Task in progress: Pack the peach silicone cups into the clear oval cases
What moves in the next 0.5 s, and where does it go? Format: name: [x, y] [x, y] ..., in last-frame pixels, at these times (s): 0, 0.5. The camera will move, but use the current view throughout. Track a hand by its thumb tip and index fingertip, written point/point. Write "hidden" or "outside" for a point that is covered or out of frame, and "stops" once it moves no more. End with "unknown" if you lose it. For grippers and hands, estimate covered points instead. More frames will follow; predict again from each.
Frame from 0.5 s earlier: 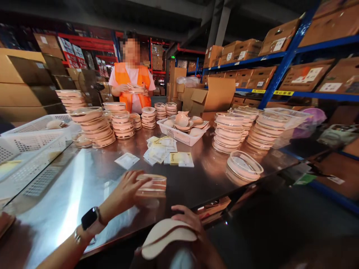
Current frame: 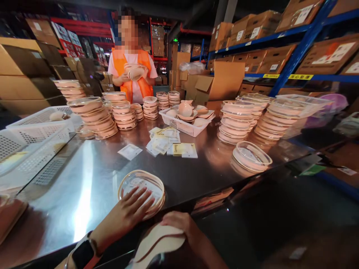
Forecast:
clear oval case with peach trim: [141, 194] [138, 202]
peach silicone cups with paper packet: [158, 244] [181, 175]
left hand: [143, 211]/[154, 201] [134, 216]/[145, 206]
right hand: [170, 226]/[162, 224] [183, 181]/[186, 170]

